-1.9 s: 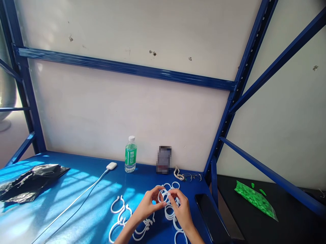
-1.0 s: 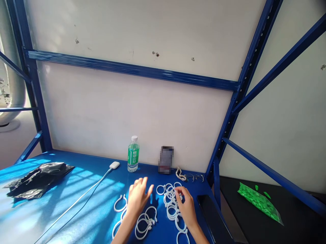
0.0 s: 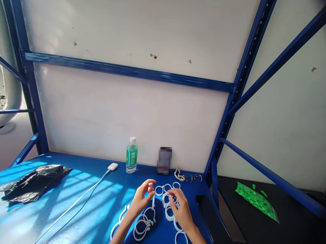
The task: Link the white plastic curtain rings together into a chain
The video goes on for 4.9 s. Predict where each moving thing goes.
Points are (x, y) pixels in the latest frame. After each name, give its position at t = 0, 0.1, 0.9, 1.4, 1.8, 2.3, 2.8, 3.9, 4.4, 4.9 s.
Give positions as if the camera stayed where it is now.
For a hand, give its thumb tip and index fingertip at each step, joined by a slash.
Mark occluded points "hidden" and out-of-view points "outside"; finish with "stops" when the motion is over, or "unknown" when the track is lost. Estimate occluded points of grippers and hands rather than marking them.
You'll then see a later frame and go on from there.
white plastic curtain ring: (153, 199) (157, 205) (163, 206) (162, 202) (161, 200) (163, 198) (162, 201) hidden hidden hidden
white plastic curtain ring: (125, 216) (125, 216) (125, 216) (125, 216) (125, 216) (125, 216) (125, 216) (127, 216) (133, 206) (158, 211)
left hand: (156, 190)/(157, 183) (161, 195)/(161, 186) (164, 195)/(166, 191) (162, 190)/(160, 204) (162, 190)/(163, 198) (168, 204)/(166, 197) (168, 208)/(163, 201) (133, 196)/(130, 195) (138, 193)/(141, 190) (167, 198)/(166, 193)
right hand: (171, 196)/(167, 193) (169, 200)/(164, 196) (165, 199)/(166, 201) (168, 200)/(167, 196) (168, 198)/(166, 200) (171, 196)/(169, 200) (170, 198)/(168, 202) (175, 191)/(172, 193) (175, 192)/(171, 193) (167, 204)/(159, 199)

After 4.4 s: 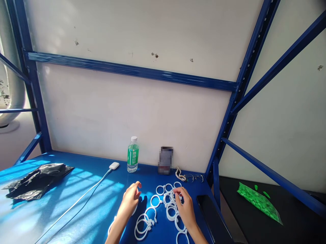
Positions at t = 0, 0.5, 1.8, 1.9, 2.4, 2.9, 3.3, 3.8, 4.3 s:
white plastic curtain ring: (134, 205) (159, 210) (161, 200) (163, 199) (167, 195) (164, 197) (163, 199) stops
left hand: (140, 192)/(142, 189) (169, 198)/(167, 193) (168, 189)/(168, 191) (168, 188)/(168, 190) (172, 201)/(171, 188) (169, 190)/(166, 201) (165, 187)/(164, 198) stops
right hand: (176, 191)/(173, 193) (168, 204)/(161, 198) (168, 201)/(165, 201) (170, 199)/(168, 198) (172, 195)/(172, 197) (170, 197)/(167, 198) (168, 200)/(165, 199) stops

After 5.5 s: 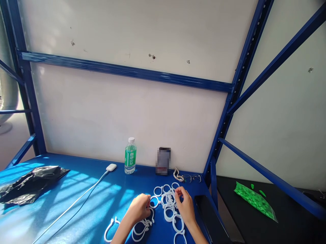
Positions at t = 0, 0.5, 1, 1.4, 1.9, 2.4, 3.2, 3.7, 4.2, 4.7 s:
white plastic curtain ring: (148, 215) (153, 208) (159, 203) (163, 197) hidden hidden hidden hidden hidden hidden
white plastic curtain ring: (139, 227) (147, 221) (154, 212) (154, 217) (155, 224) (156, 232) (156, 232) (156, 232) (156, 232) (151, 231)
left hand: (145, 210)/(148, 209) (150, 204)/(152, 202) (159, 199)/(157, 201) (163, 194)/(157, 205) (159, 210)/(153, 215) (166, 207)/(164, 188) (165, 203)/(166, 189) (161, 214)/(163, 212) (152, 199)/(155, 204) (155, 197)/(157, 204)
right hand: (176, 192)/(175, 194) (170, 199)/(168, 198) (167, 201)/(164, 200) (172, 195)/(169, 193) (175, 193)/(172, 191) (173, 196)/(170, 196) (171, 197)/(169, 200) (175, 194)/(173, 195) (169, 218)/(160, 216) (161, 229)/(157, 231)

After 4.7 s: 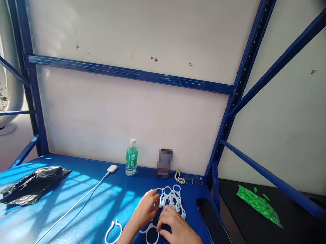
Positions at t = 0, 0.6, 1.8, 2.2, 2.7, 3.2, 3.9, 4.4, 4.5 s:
white plastic curtain ring: (152, 235) (165, 203) (165, 201) (166, 202) hidden hidden hidden hidden hidden
white plastic curtain ring: (146, 226) (146, 226) (146, 226) (146, 226) (146, 226) (152, 214) (164, 218) stops
left hand: (156, 200)/(158, 207) (168, 201)/(165, 210) (169, 208)/(167, 193) (170, 209)/(167, 195) (158, 218)/(154, 213) (155, 216)/(158, 216) (167, 202)/(165, 212) (168, 210)/(168, 195) (168, 210)/(169, 197)
right hand: (162, 233)/(158, 235) (171, 198)/(171, 200) (172, 199)/(172, 195) (173, 200)/(173, 199) (177, 195)/(174, 197) (176, 198)/(172, 198) (165, 208)/(165, 206) (170, 203)/(169, 203) (169, 204)/(168, 200)

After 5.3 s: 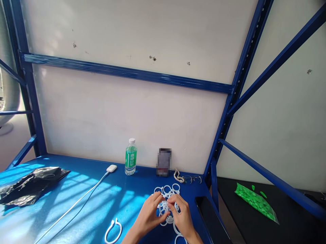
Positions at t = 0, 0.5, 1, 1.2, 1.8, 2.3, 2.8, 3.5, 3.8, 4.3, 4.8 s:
white plastic curtain ring: (113, 232) (115, 231) (143, 218) (160, 202) (167, 192) (162, 198) (164, 199) hidden hidden hidden hidden
bunch of white curtain rings: (168, 205) (168, 205) (168, 205) (168, 205) (168, 205) (168, 205) (168, 205) (170, 208) (169, 207) (154, 207) (136, 215)
left hand: (167, 210)/(166, 204) (125, 227)/(122, 219) (148, 217)/(145, 224) (161, 194)/(159, 203) (165, 182)/(167, 189) (160, 188)/(164, 195) (161, 191)/(164, 199) (174, 199)/(175, 185) (184, 221)/(183, 190) (168, 223)/(165, 198) (149, 216)/(147, 200)
right hand: (169, 201)/(167, 207) (176, 192)/(176, 195) (176, 193)/(174, 193) (173, 197)/(170, 189) (174, 196)/(171, 192) (168, 202)/(166, 200) (169, 203)/(168, 207) (177, 193)/(172, 192) (182, 188)/(176, 183) (161, 194)/(155, 190) (152, 193)/(146, 193)

